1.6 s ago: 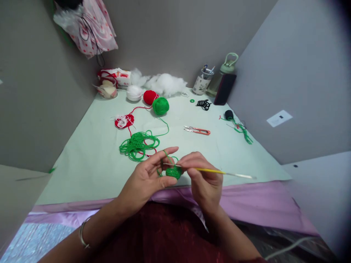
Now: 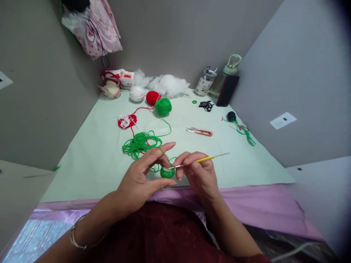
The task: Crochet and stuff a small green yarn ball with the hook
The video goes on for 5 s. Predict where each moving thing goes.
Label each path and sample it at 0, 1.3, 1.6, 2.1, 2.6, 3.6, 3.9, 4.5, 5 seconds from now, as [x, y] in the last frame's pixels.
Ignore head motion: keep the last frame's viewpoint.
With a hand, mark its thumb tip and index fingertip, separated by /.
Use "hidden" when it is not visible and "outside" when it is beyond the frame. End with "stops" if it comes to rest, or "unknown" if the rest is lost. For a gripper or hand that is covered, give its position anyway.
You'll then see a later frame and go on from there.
yellow-handled crochet hook: [202, 160] [205, 156] [205, 173] [201, 162] [189, 157] [192, 169] [191, 157] [183, 156] [184, 156]
small green crocheted ball: [167, 172] [166, 173] [163, 169] [168, 169] [168, 171] [163, 185] [168, 178] [162, 160] [164, 161]
left hand: [177, 180]/[176, 146] [174, 181]/[176, 171] [172, 175]/[175, 152] [178, 175]/[174, 144] [175, 174]/[173, 142] [167, 173]/[180, 158] [171, 170]/[179, 150] [165, 162]/[167, 146] [166, 163]/[168, 146]
right hand: [192, 162]/[184, 163] [188, 165]/[178, 172] [181, 174]/[170, 177] [183, 163]/[174, 165] [165, 166]/[164, 154] [168, 183]/[169, 177] [177, 166]/[172, 170] [170, 156]/[169, 163] [173, 157]/[173, 161]

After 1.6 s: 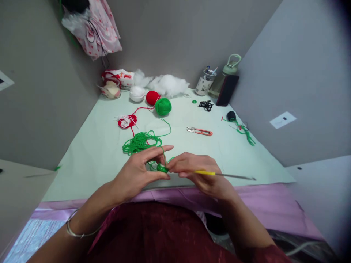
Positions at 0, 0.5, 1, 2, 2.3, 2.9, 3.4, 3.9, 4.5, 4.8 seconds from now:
yellow-handled crochet hook: [205, 172] [200, 161] [188, 156] [191, 168] [191, 156] [182, 155] [184, 155] [183, 157] [200, 166] [209, 162]
small green crocheted ball: [162, 169] [167, 169] [168, 170] [163, 184] [168, 177] [162, 160] [164, 160] [162, 160] [177, 165] [186, 154]
left hand: [172, 175]/[175, 152] [177, 175]/[173, 143] [175, 174]/[173, 142] [167, 172]/[180, 157] [171, 169]/[179, 149] [165, 161]/[167, 146] [166, 163]/[168, 145] [170, 161]/[171, 145] [179, 159]/[175, 129] [184, 157]/[181, 142]
right hand: [181, 173]/[170, 176] [183, 163]/[174, 165] [164, 165]/[164, 153] [168, 182]/[169, 176] [176, 166]/[172, 169] [169, 155]/[168, 162] [173, 156]/[173, 161] [176, 157]/[168, 159] [181, 164]/[175, 156] [189, 154]/[188, 149]

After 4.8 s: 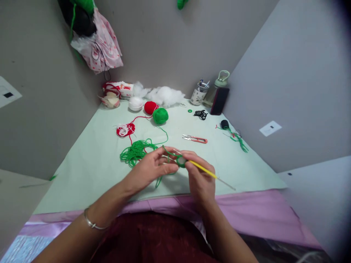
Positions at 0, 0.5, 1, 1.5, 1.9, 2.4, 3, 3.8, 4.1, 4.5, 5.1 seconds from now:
yellow-handled crochet hook: [203, 169] [200, 162] [205, 164] [195, 165] [202, 167] [205, 179] [207, 168] [209, 158] [214, 160] [212, 168] [203, 186]
small green crocheted ball: [182, 161] [182, 163] [183, 159] [174, 157] [172, 158] [172, 162] [173, 164] [171, 169] [170, 170] [169, 171] [168, 172]
left hand: [180, 164]/[177, 150] [157, 129]/[151, 151] unknown
right hand: [184, 162]/[183, 156] [189, 161]/[185, 156] [190, 156]/[187, 151] [179, 154]/[176, 150] [184, 158]/[181, 154] [183, 163]/[180, 159] [188, 161]/[184, 160] [197, 160]/[188, 165] [193, 163]/[185, 168] [187, 173]/[179, 176] [181, 176]/[173, 178]

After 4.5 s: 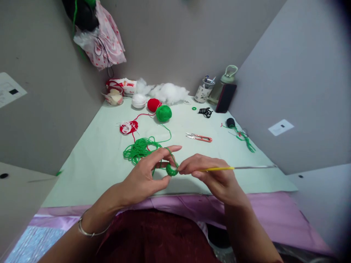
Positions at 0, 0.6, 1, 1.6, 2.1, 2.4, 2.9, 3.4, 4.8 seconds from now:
yellow-handled crochet hook: [218, 169] [208, 187] [192, 210] [221, 181] [214, 173] [219, 184] [221, 186] [212, 175] [209, 186]
small green crocheted ball: [172, 170] [171, 171] [176, 169] [170, 173] [166, 180] [168, 179] [170, 179] [165, 172] [175, 174]
left hand: [169, 176]/[183, 151] [172, 178]/[179, 153] [178, 173]/[173, 150] [176, 179]/[175, 146] [166, 190]/[180, 160] [169, 187]/[180, 156] [176, 184]/[181, 154] [171, 178]/[178, 158] [174, 171]/[176, 151]
right hand: [191, 174]/[182, 177] [185, 176]/[177, 178] [181, 175]/[172, 176] [192, 174]/[186, 172] [193, 176]/[187, 177] [191, 182]/[184, 185] [191, 183]/[184, 186] [190, 175]/[184, 177] [185, 176]/[180, 171]

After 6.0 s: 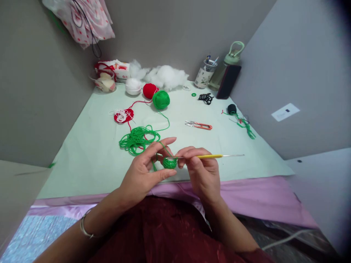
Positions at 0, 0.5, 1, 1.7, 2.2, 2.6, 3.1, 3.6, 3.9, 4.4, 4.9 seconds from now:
yellow-handled crochet hook: [208, 156] [209, 153] [210, 150] [205, 173] [199, 213] [209, 197] [190, 211] [209, 193] [221, 182] [209, 160] [210, 175]
small green crocheted ball: [170, 163] [172, 166] [169, 166] [167, 165] [170, 164] [172, 159] [178, 167] [173, 168] [170, 168] [166, 170] [173, 168]
left hand: [179, 169]/[176, 141] [178, 171]/[177, 143] [175, 171]/[180, 148] [170, 167]/[180, 154] [175, 166]/[173, 141] [172, 164]/[168, 140] [179, 167]/[178, 145] [178, 168]/[177, 144] [177, 171]/[175, 143] [170, 175]/[177, 153] [173, 168]/[176, 149]
right hand: [190, 156]/[183, 157] [194, 154]/[187, 157] [194, 156]/[186, 159] [180, 172]/[172, 173] [177, 175]/[168, 177] [183, 173]/[175, 169] [175, 178]/[170, 188] unknown

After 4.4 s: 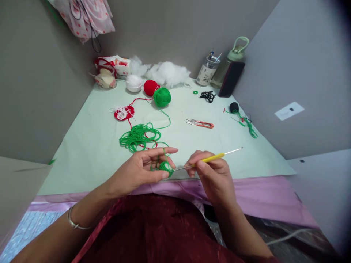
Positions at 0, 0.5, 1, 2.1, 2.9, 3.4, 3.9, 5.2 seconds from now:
yellow-handled crochet hook: [211, 159] [212, 174] [192, 200] [208, 162] [223, 163] [215, 163] [208, 157] [204, 158]
small green crocheted ball: [166, 169] [173, 167] [171, 164] [169, 166] [169, 168] [169, 169] stops
left hand: [170, 174]/[178, 151] [174, 167]/[176, 148] [174, 165]/[174, 145] [172, 165]/[176, 145] [169, 164]/[175, 147] [168, 165]/[175, 147] [171, 168]/[178, 149] [176, 177]/[162, 131]
right hand: [195, 162]/[189, 164] [186, 163]/[178, 163] [177, 173]/[168, 168] [187, 160]/[182, 159] [201, 160]/[194, 159] [194, 163]/[186, 162] [194, 161]/[186, 163] [194, 160]/[186, 163]

